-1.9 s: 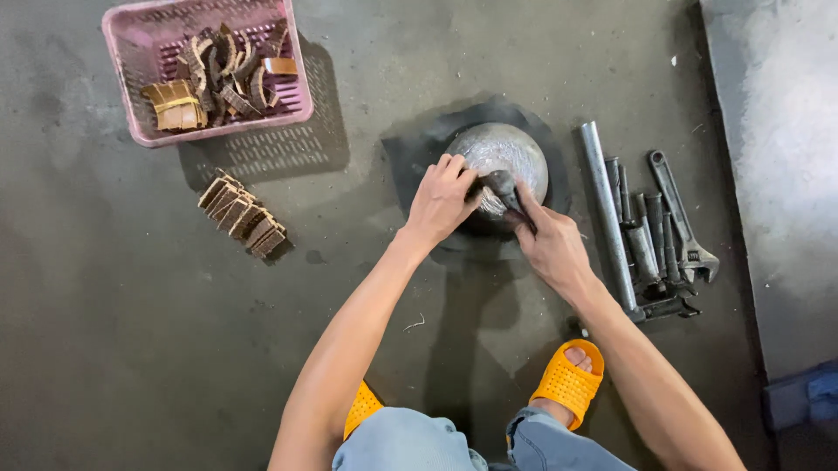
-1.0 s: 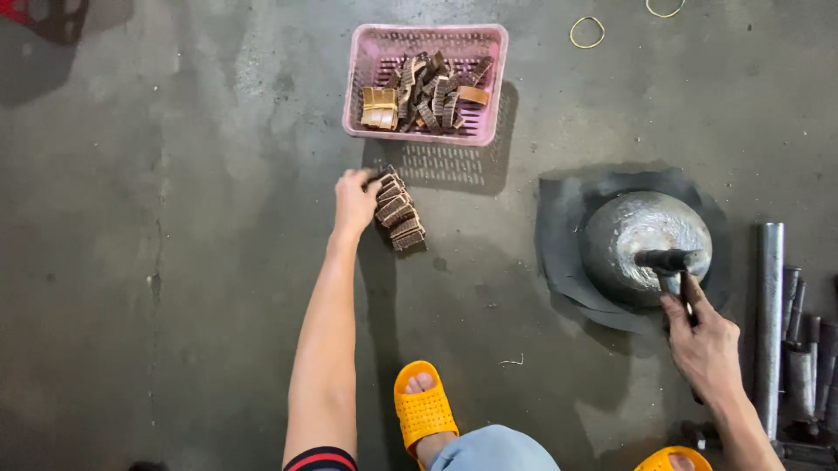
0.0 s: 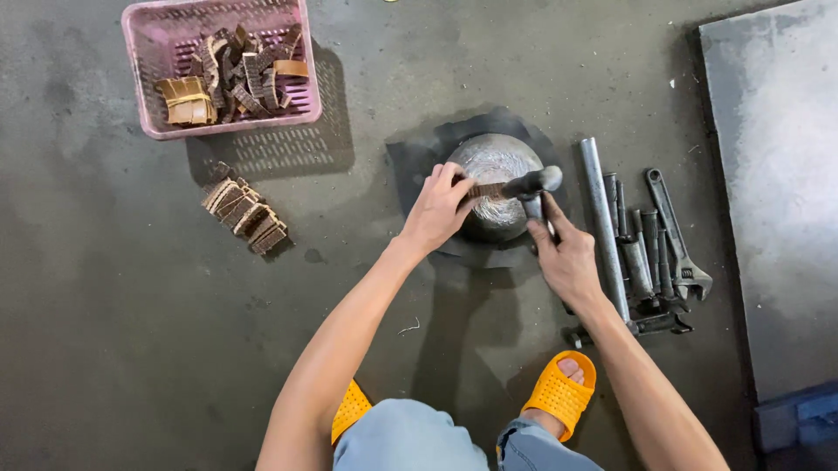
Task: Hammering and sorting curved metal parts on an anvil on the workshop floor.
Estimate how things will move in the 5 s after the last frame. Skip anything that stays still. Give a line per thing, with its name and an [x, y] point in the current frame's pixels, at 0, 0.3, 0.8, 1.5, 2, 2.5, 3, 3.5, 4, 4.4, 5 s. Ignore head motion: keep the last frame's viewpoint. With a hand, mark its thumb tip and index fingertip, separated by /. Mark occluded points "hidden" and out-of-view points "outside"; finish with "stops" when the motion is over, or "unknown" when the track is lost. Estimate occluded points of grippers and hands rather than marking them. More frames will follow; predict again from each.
metal hammer: [534, 209] [529, 221] [522, 213] [538, 212] [517, 214] [522, 210] [524, 213] [529, 216] [547, 197] [525, 213] [531, 218]
brown ridged strip: hidden hidden hidden hidden hidden hidden hidden [226, 168] [478, 187] [480, 194] [486, 195]
left hand: [477, 203]/[475, 184] [480, 203]/[481, 186] [474, 216]/[470, 199] [475, 200]/[484, 186] [479, 203]/[475, 190] [474, 203]/[467, 189] [123, 132]/[105, 134] [206, 177]/[199, 175] [472, 190]/[468, 180] [477, 206]/[476, 190] [478, 208]/[476, 193]
right hand: [532, 224]/[545, 191] [522, 228]/[534, 193] [523, 232]/[526, 193] [535, 223]/[551, 192] [514, 228]/[523, 192] [521, 226]/[530, 195] [522, 228]/[534, 198] [523, 232]/[532, 201] [544, 210]/[549, 180] [525, 229]/[536, 195] [525, 231]/[539, 197]

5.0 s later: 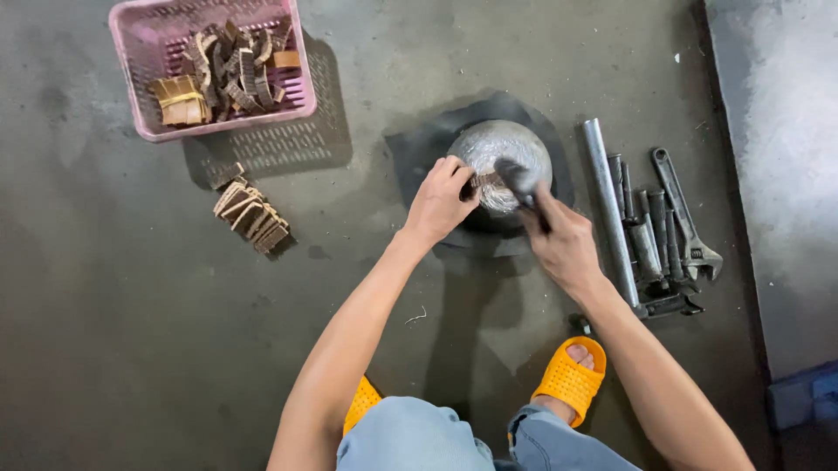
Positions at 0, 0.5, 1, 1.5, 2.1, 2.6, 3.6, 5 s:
brown ridged strip: [483, 181] [476, 189] [484, 181] [480, 182] [388, 140] [317, 107] [165, 36] [165, 36]
brown ridged strip: hidden hidden hidden hidden hidden hidden [173, 201] [477, 184]
left hand: [475, 193]/[471, 178] [473, 200]/[469, 185] [471, 196]/[477, 173] [475, 194]/[472, 179] [392, 140]/[379, 133] [186, 182]/[180, 178] [191, 203]/[177, 196] [476, 193]/[471, 176]

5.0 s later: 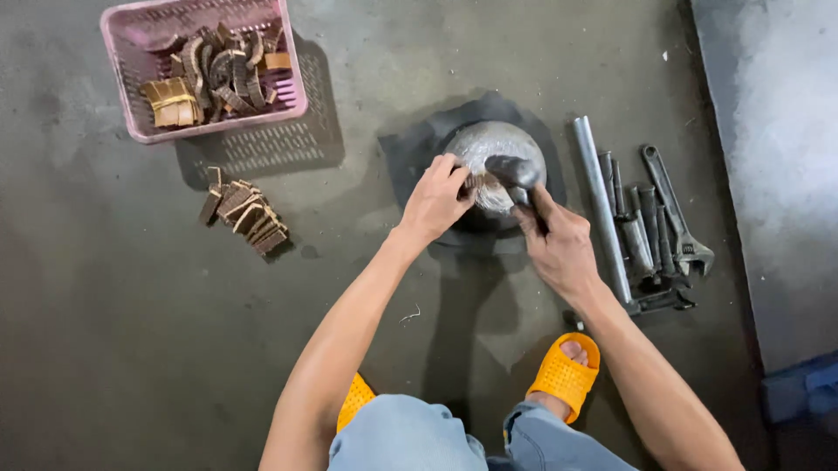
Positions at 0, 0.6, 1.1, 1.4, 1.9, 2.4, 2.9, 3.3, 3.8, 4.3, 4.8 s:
metal hammer: [521, 196] [525, 183] [530, 193] [524, 192] [510, 192] [536, 202] [523, 198] [523, 192] [517, 190] [515, 188] [504, 200]
brown ridged strip: [474, 183] [476, 186] [489, 173] [480, 172] [479, 179] [374, 140] [230, 87] stops
brown ridged strip: [211, 205] [211, 205] [211, 205] [211, 205] [211, 205] [208, 203] [206, 202] [255, 159] [475, 178] stops
left hand: [473, 193]/[467, 176] [479, 199]/[470, 182] [479, 193]/[483, 165] [472, 187]/[468, 171] [471, 190]/[469, 170] [193, 101]/[137, 68] [188, 201]/[189, 195] [255, 187]/[243, 167] [468, 190]/[467, 174] [468, 193]/[464, 174] [467, 197]/[462, 182]
right hand: [516, 213]/[524, 180] [524, 207]/[530, 169] [529, 207]/[543, 175] [516, 206]/[528, 174] [516, 207]/[521, 172] [532, 223]/[539, 195] [522, 213]/[531, 184] [523, 207]/[528, 184] [517, 205]/[526, 170] [510, 210]/[520, 176] [513, 209]/[520, 180]

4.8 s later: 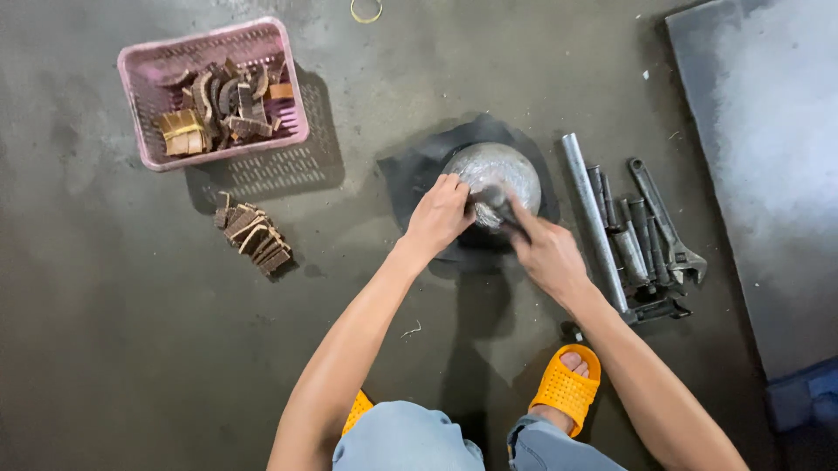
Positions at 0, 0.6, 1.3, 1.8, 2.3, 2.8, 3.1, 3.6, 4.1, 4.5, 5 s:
metal hammer: [505, 215] [523, 213] [533, 213] [511, 213] [569, 234] [553, 208] [523, 184] [516, 196] [513, 188] stops
brown ridged strip: [475, 199] [486, 197] [486, 195] [476, 199] [325, 152] hidden hidden hidden hidden hidden hidden
brown ridged strip: hidden hidden hidden hidden hidden hidden [216, 189] [300, 159] [473, 173] [468, 176] [466, 185]
left hand: [469, 212]/[464, 198] [472, 210]/[475, 187] [471, 207]/[467, 193] [469, 209]/[465, 192] [319, 163]/[307, 152] [181, 158]/[167, 154] [209, 198]/[199, 193] [298, 172]/[289, 170] [466, 185]/[463, 168] [467, 190]/[467, 172] [466, 192]/[460, 179]
right hand: [515, 224]/[520, 195] [526, 224]/[535, 194] [530, 223]/[537, 191] [517, 232]/[515, 192] [568, 237]/[568, 218] [551, 219]/[549, 203] [518, 202]/[518, 187] [509, 212]/[516, 185] [515, 205]/[525, 173] [506, 206]/[508, 166] [513, 204]/[517, 166]

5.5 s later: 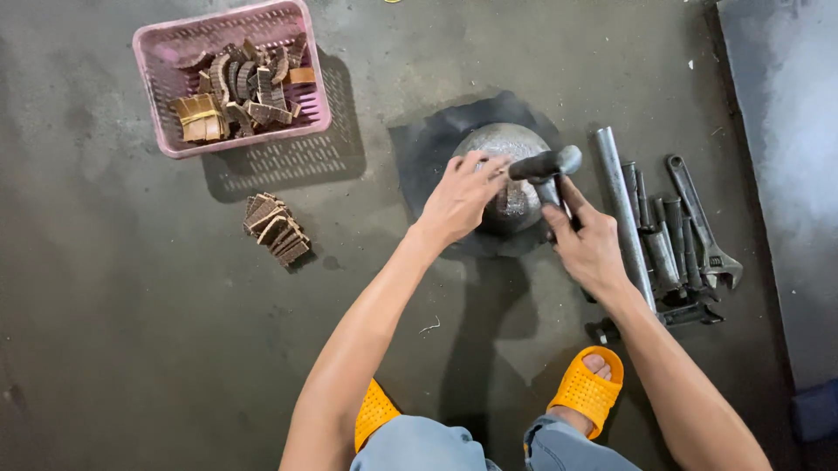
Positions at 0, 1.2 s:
metal hammer: [549, 192] [522, 195]
brown ridged strip: [503, 194] [487, 178]
left hand: [481, 196]/[503, 177] [480, 190]/[477, 175]
right hand: [544, 209]/[557, 174] [525, 215]/[526, 170]

